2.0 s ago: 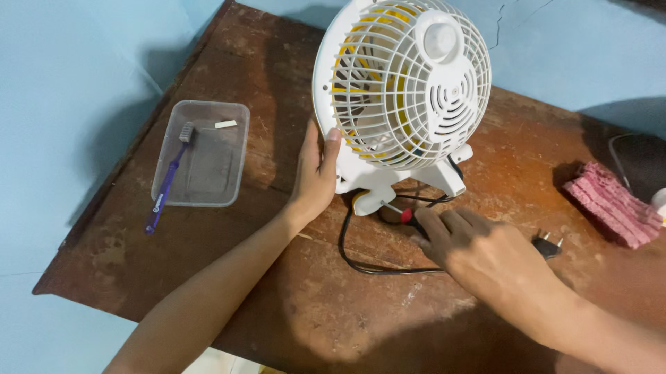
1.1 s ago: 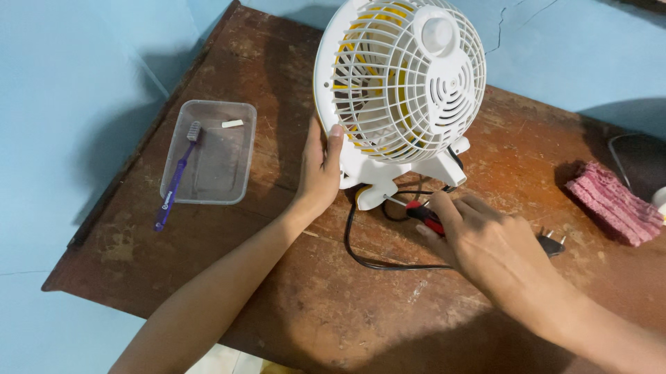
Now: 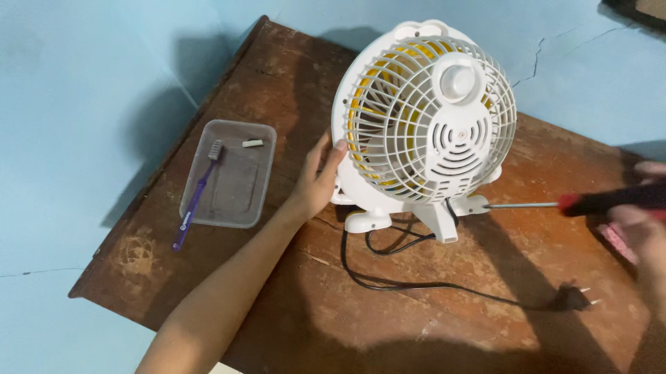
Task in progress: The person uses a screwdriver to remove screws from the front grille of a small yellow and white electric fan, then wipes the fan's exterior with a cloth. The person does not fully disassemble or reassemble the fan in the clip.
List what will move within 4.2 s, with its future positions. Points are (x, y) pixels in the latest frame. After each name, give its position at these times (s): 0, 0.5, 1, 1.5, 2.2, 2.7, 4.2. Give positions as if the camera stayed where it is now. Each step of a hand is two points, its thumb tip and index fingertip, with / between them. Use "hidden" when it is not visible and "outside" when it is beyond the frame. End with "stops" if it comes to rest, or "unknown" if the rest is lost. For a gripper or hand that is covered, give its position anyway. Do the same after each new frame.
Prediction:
yellow and white electric fan: (418, 127) (421, 133) (431, 126) (451, 110) (481, 113) (488, 126) (511, 136)
red and black screwdriver: (588, 204) (519, 195) (540, 199) (550, 190) (567, 184) (583, 175) (596, 164)
left hand: (343, 142)/(351, 123) (342, 140)/(357, 132) (341, 141)/(358, 129) (352, 113)/(361, 86) (387, 110)/(397, 84) (393, 131)/(406, 89) (552, 53)/(555, 31)
right hand: (624, 190)/(626, 180) (512, 183)/(513, 177) (517, 192)/(532, 184) (524, 182)/(546, 176) (544, 173)/(549, 168) (543, 175)/(548, 162) (591, 167)/(583, 163)

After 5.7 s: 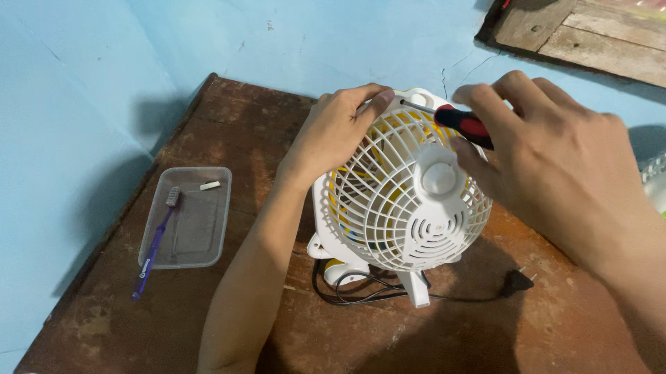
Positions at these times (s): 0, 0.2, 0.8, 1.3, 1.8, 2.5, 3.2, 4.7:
yellow and white electric fan: (401, 195) (401, 195) (409, 177) (437, 171) (446, 183) (452, 183) (448, 174) (418, 162)
red and black screwdriver: (458, 121) (452, 128) (519, 180) (544, 176) (520, 129) (487, 105) hidden (487, 256)
pink striped cloth: (574, 231) (574, 231) (574, 231) (574, 231) (574, 231) (574, 231) (574, 231) (580, 176)
left hand: (388, 95)/(392, 98) (388, 96)/(393, 96) (396, 94)/(392, 90) (431, 146)/(420, 91) (516, 182)/(492, 121) (502, 201)/(520, 107) (428, 150)/(423, 100) (389, 118)/(389, 65)
right hand: (460, 140)/(494, 115) (464, 144)/(473, 103) (537, 184)/(524, 180) (498, 176)/(501, 154) (520, 133)/(479, 120) (482, 138)/(457, 123) (488, 223)/(488, 207) (585, 185)/(582, 177)

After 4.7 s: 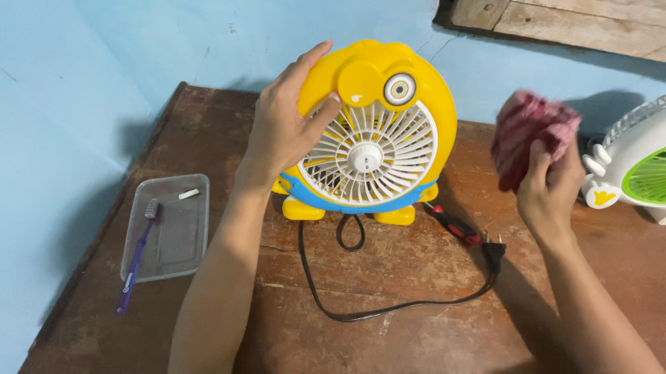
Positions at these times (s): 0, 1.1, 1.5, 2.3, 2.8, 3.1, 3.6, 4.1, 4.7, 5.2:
yellow and white electric fan: (369, 135) (355, 138) (359, 142) (359, 141) (360, 144) (358, 143) (362, 142) (364, 141) (367, 140) (369, 139)
pink striped cloth: (533, 135) (430, 99) (440, 123) (440, 134) (435, 101) (436, 123) (449, 122) (436, 146) (440, 145) (441, 133)
left hand: (335, 95)/(326, 43) (349, 91)/(320, 70) (355, 100)/(322, 74) (348, 103)/(318, 77) (349, 107)/(320, 76) (348, 105)/(320, 77) (351, 104)/(321, 77) (352, 107)/(321, 78) (359, 113)/(326, 76) (360, 115)/(324, 76)
right hand: (542, 145)/(539, 137) (424, 118)/(436, 68) (425, 143)/(432, 102) (404, 161)/(417, 125) (425, 124)/(434, 74) (411, 145)/(433, 104) (434, 140)/(449, 101) (413, 165)/(432, 130) (410, 173)/(416, 143) (413, 157)/(430, 125)

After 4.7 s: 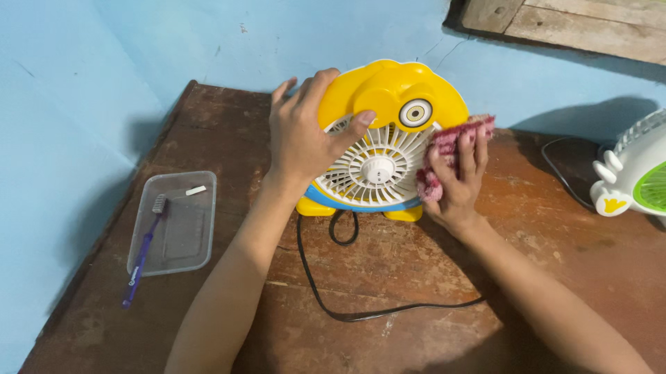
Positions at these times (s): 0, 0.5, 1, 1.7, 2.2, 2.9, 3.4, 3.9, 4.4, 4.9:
pink striped cloth: (453, 151) (454, 139) (454, 108) (455, 125) (452, 93) (462, 113) (455, 106) (455, 139) (399, 67) (427, 88)
right hand: (421, 177)/(429, 148) (425, 161)/(444, 130) (436, 129)/(466, 85) (442, 145)/(464, 108) (443, 110)/(448, 66) (435, 137)/(454, 99) (442, 127)/(461, 84) (438, 159)/(458, 122) (372, 100)/(360, 51) (392, 133)/(387, 81)

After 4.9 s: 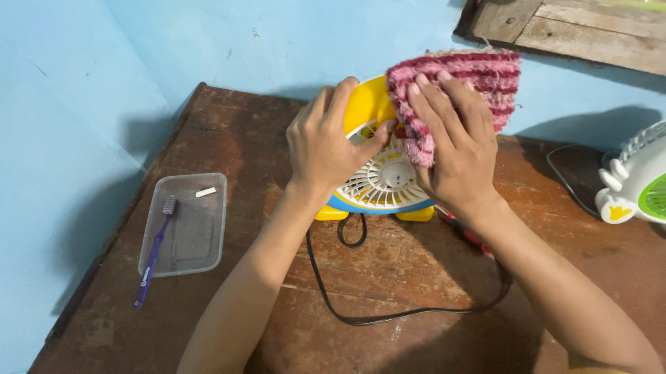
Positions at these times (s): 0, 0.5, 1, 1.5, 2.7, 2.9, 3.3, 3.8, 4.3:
pink striped cloth: (453, 96) (446, 87) (475, 142) (478, 136) (487, 126) (469, 167) (478, 157) (474, 160) (476, 118)
right hand: (414, 139)/(413, 88) (438, 111)/(432, 64) (446, 169)/(464, 136) (467, 150)/(491, 111) (467, 146)/(497, 108) (442, 182)/(487, 144) (438, 181)/(487, 144) (430, 183)/(501, 141) (435, 157)/(474, 106)

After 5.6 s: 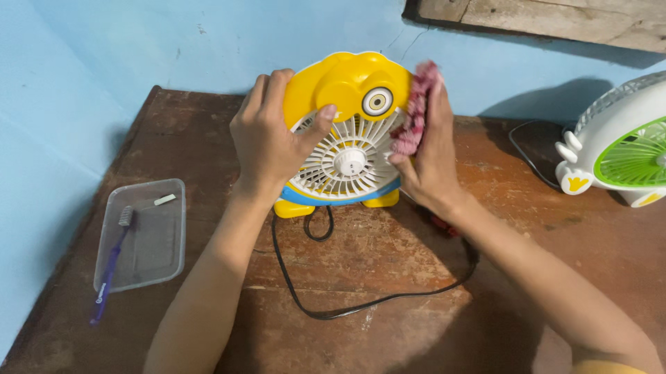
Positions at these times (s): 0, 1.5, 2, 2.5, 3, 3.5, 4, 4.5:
pink striped cloth: (416, 109) (348, 72) (325, 76) (278, 121) (334, 64) (322, 79) (269, 129) (294, 86)
left hand: (335, 103)/(294, 77) (345, 102)/(343, 53) (363, 99)/(357, 44) (290, 139)/(260, 94) (396, 91)/(384, 44) (369, 123)/(353, 69) (295, 166)/(256, 116) (311, 123)/(300, 70)
right hand: (384, 152)/(438, 85) (402, 70)/(385, 55) (405, 72)/(387, 60) (390, 74)/(387, 57) (391, 80)/(389, 66) (395, 80)/(386, 64) (386, 74)/(382, 63) (380, 81)/(386, 62)

